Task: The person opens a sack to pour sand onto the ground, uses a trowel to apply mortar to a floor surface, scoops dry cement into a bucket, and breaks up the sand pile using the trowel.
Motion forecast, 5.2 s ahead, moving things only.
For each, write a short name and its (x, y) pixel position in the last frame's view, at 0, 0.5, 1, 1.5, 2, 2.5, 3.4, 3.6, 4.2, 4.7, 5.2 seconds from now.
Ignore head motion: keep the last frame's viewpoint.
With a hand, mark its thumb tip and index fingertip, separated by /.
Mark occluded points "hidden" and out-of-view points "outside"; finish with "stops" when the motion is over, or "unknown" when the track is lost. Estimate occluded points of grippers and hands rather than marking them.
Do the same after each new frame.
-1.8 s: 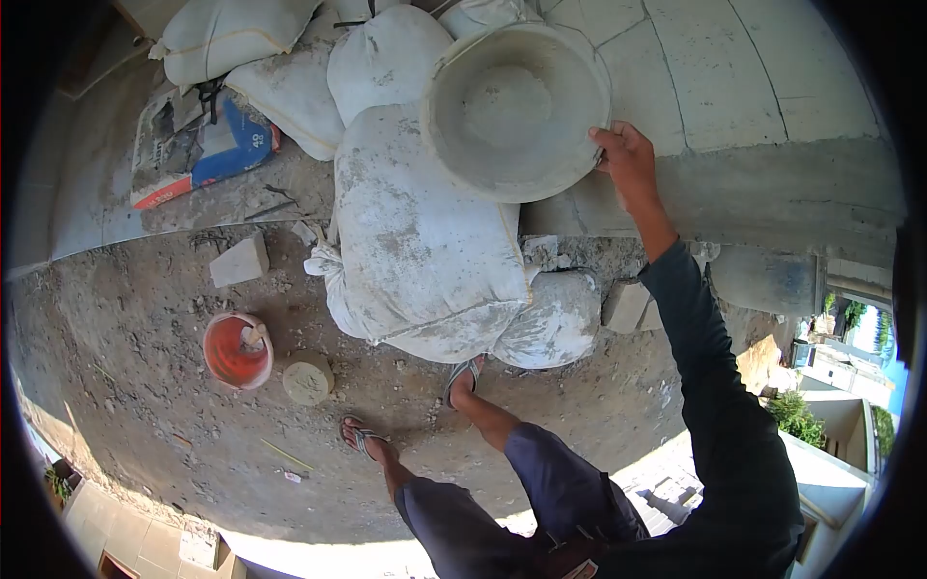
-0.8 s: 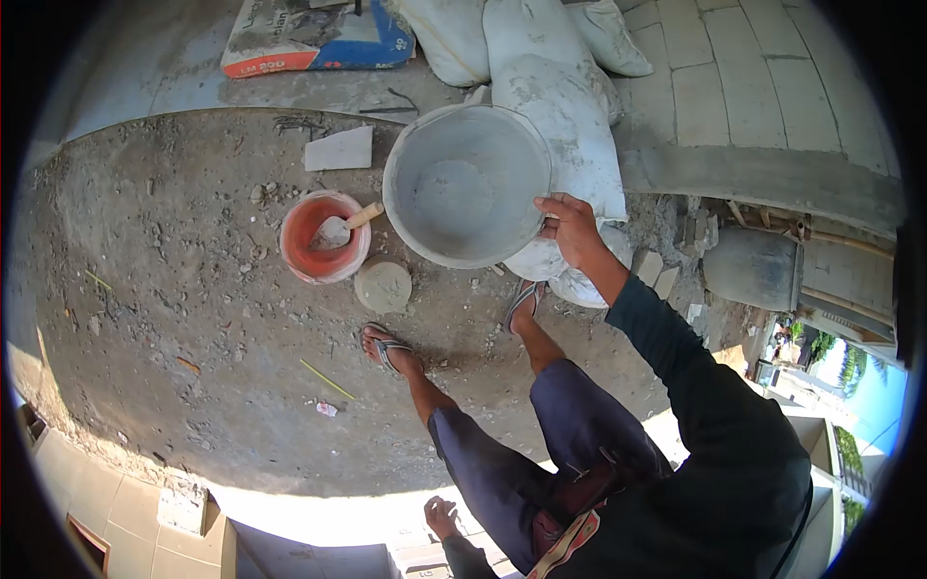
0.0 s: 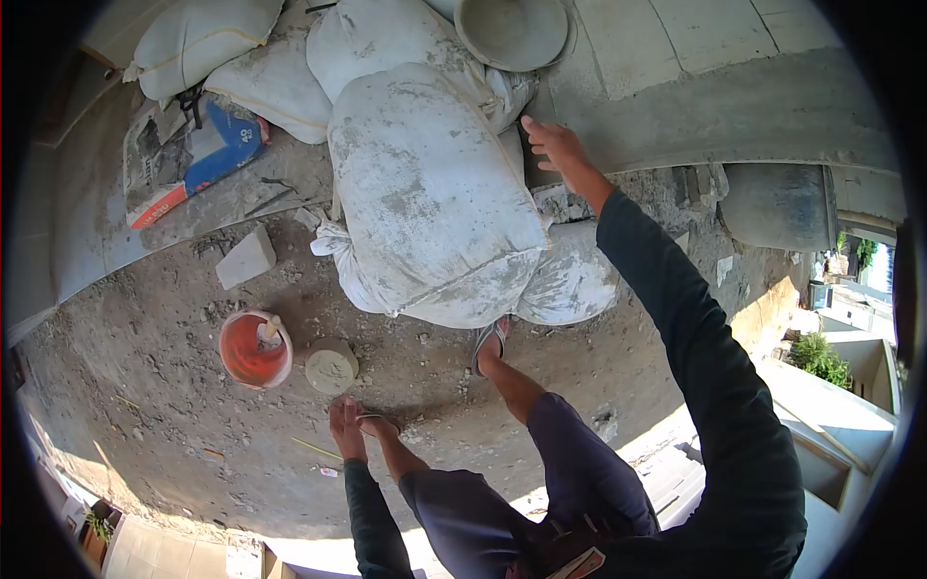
white sand sack with yellow stripe: (432, 181) (420, 193) (374, 220) (332, 230) (359, 226) (333, 252) (249, 242) (256, 234) (224, 246) (280, 232) (243, 249)
red plastic bucket: (256, 349) (256, 349) (256, 349) (256, 349) (256, 349) (256, 349) (256, 349) (253, 356) (159, 305) stops
trowel with wooden handle: (268, 333) (268, 333) (268, 333) (268, 333) (268, 333) (268, 333) (268, 333) (268, 333) (171, 291) (162, 286) (162, 286)
black tie strip: hidden hidden hidden hidden hidden hidden (225, 180) (235, 169) hidden hidden (260, 180)
left hand: (347, 400)/(350, 396) (373, 291)/(373, 295) (344, 403)/(346, 400) (334, 372)/(333, 367) (315, 299)/(334, 284) (325, 352)/(338, 344) (262, 408)/(260, 409) (256, 386)/(258, 386) (167, 338)/(165, 332) (202, 415)/(217, 415) (242, 486)/(257, 485)
right hand: (527, 120)/(533, 132) (522, 181)/(514, 191) (450, 221)/(474, 235) (380, 249)/(386, 246) (386, 255)/(389, 245) (380, 251)/(390, 242) (237, 300)/(256, 302) (248, 303)/(264, 305) (217, 211)/(225, 203) (253, 135)/(274, 125) (250, 156)/(258, 168)

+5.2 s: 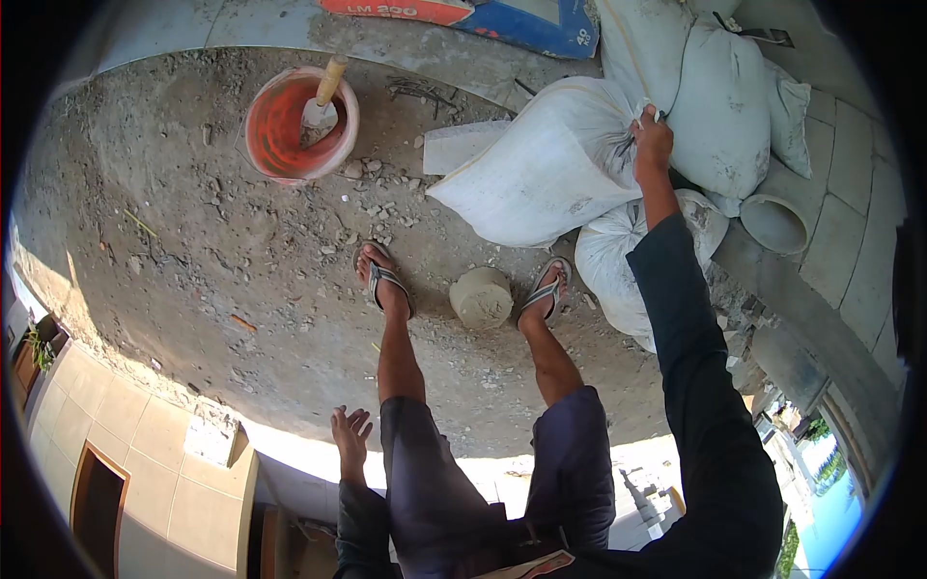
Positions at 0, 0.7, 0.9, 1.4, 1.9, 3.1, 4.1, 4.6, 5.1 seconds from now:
white sand sack with yellow stripe: (543, 162) (527, 257) (530, 258) (560, 254) (548, 241) (460, 241) (552, 237) (565, 248) (555, 242)
trowel with wooden handle: (323, 104) (323, 104) (323, 104) (323, 104) (323, 104) (324, 112) (583, 393) (545, 340) (555, 326)
black tie strip: (632, 130) (556, 316) (545, 319) (560, 308) (546, 292) hidden (532, 274) hidden hidden
left hand: (334, 410)/(344, 407) (487, 358)/(493, 358) (533, 333)/(537, 349) (561, 317)/(570, 326) (565, 321)/(566, 312) (544, 301)/(552, 292) (547, 289)/(545, 284) (560, 307)/(552, 308) (545, 307)/(545, 293)
right hand: (647, 104)/(633, 114) (549, 331)/(537, 346) (544, 345)/(536, 343) (571, 364)/(570, 359) (576, 293)/(585, 289) (317, 112)/(332, 70) (570, 437)/(573, 422) (543, 400)/(545, 389) (548, 380)/(548, 377)

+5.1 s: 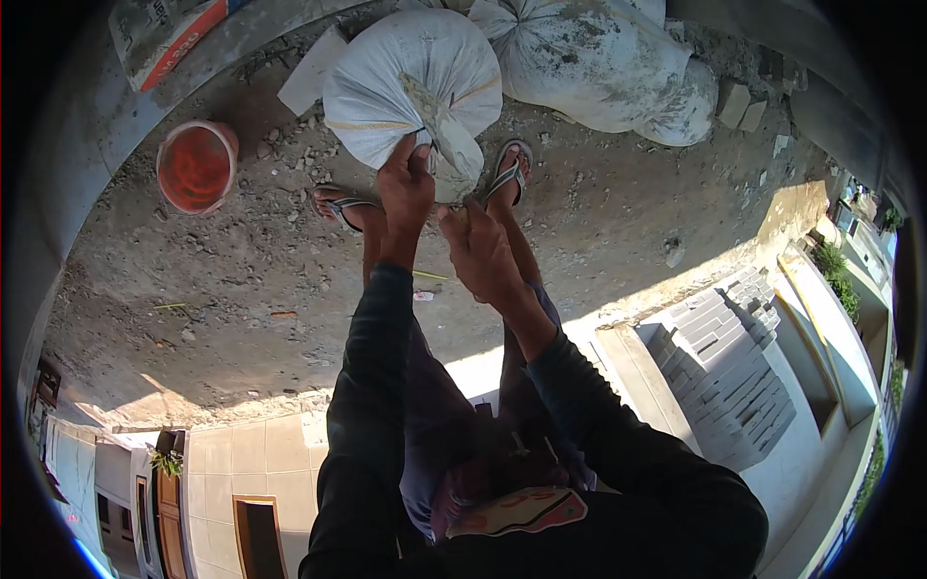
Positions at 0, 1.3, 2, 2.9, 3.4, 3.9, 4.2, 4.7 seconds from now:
white sand sack with yellow stripe: (411, 84) (412, 82) (419, 74) (430, 79) (419, 140) (413, 155) (406, 152) (406, 129)
trowel with wooden handle: (456, 159) (460, 161) (534, 68) (613, 118) (571, 107) (505, 98) (495, 89) (523, 38)
black tie strip: hidden hidden (452, 163) (658, 89) stops
left hand: (422, 149)/(418, 135) (411, 157)/(408, 140) (429, 144)/(415, 137) (414, 149)/(401, 157) (427, 264)/(426, 269) (433, 253)/(444, 271) (433, 249)/(442, 263) (413, 241)/(411, 242)
right hand: (443, 221)/(451, 218) (455, 216)/(463, 239) (476, 120)/(488, 115) (574, 155)/(579, 161) (536, 154)/(547, 165) (476, 146)/(492, 142) (471, 141)/(490, 137) (494, 74)/(512, 82)

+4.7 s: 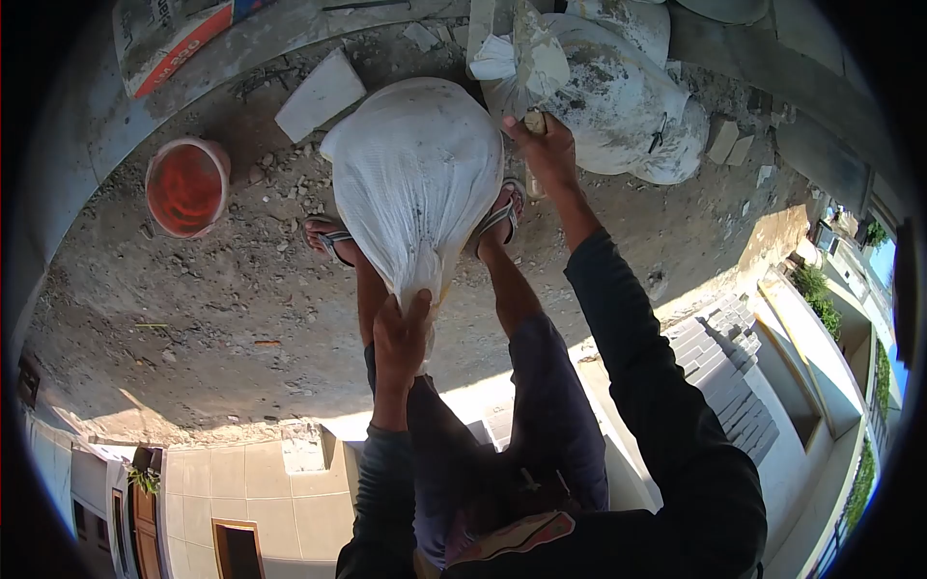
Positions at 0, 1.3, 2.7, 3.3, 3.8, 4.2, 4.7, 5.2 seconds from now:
white sand sack with yellow stripe: (416, 174) (412, 167) (364, 189) (386, 178) (390, 177) (372, 185) (291, 206) (293, 163)
trowel with wooden handle: (539, 84) (635, 109) stops
flat white concrete block: (319, 96) (319, 96) (310, 102) (324, 40) (634, 10) (614, 8) stops
left hand: (420, 294)/(416, 292) (419, 266)/(427, 288) (400, 304)/(411, 314) (405, 289)/(411, 288) (391, 293)/(405, 307) (372, 290)/(389, 300) (322, 308)/(322, 325) (327, 290)/(335, 305)
right hand: (507, 120)/(523, 128) (516, 155)/(514, 158) (337, 87)/(308, 61) (354, 67)/(362, 25) (638, 12)/(625, 39) (442, 126)/(446, 138) (258, 141)/(313, 107) (377, 129)/(393, 121)

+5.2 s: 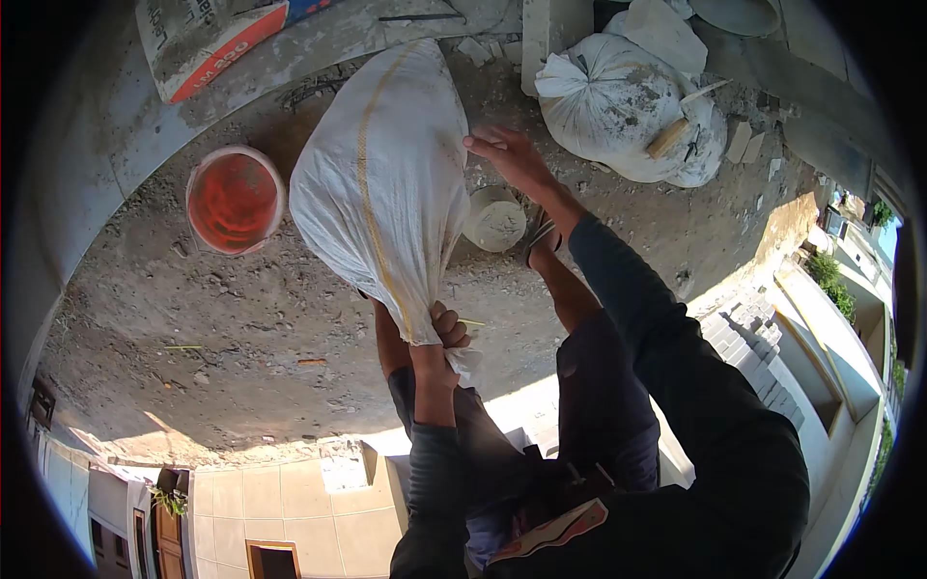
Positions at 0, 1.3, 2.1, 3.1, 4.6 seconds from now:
white sand sack with yellow stripe: (381, 174) (385, 198) (386, 193) (526, 187) (527, 227)
left hand: (425, 303)/(434, 318) (310, 267)/(327, 253) (257, 233)/(288, 216) (491, 244)/(483, 249) (518, 184)/(493, 168)
right hand: (469, 143)/(475, 136) (441, 249)/(438, 251) (433, 203)/(444, 227) (587, 320)/(559, 319) (472, 265)/(456, 257)

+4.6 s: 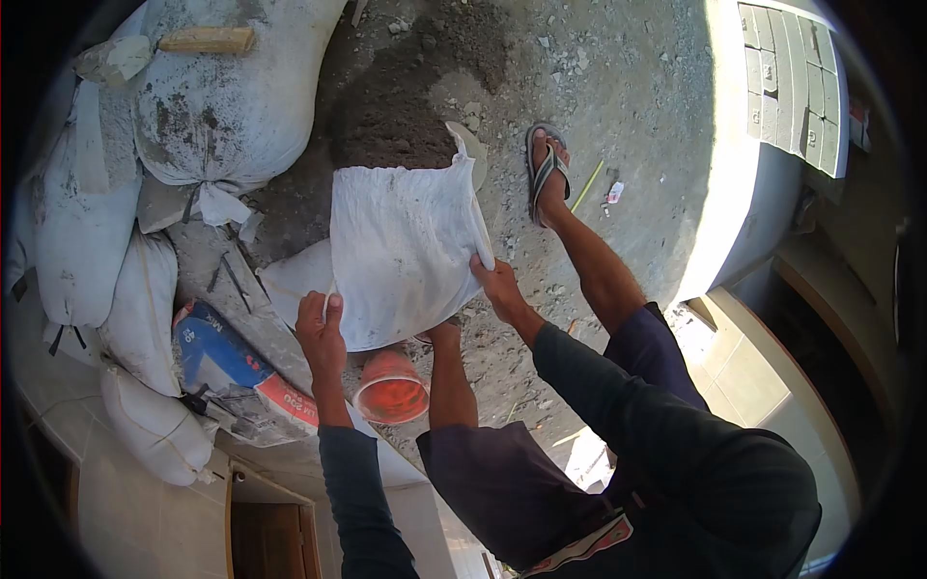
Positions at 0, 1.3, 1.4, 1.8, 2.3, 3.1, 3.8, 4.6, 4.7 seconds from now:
white sand sack with yellow stripe: (398, 253) (408, 266) (409, 262) (398, 258) (370, 274) (356, 287) (276, 437) (283, 419) (285, 407)
left hand: (337, 291)/(328, 313) (393, 300)/(386, 291) (393, 296)/(384, 285) (414, 327)/(407, 312) (381, 321)/(373, 316) (395, 386)/(386, 368) (213, 478)/(216, 475) (264, 447)/(260, 436) (262, 438)/(258, 426)
right hand: (474, 252)/(465, 260) (491, 295)/(488, 279) (495, 289)/(492, 273) (493, 196)/(491, 210) (516, 273)/(517, 258) (446, 195)/(457, 194) (378, 407)/(375, 417) (344, 481)/(350, 471) (339, 476)/(346, 462)

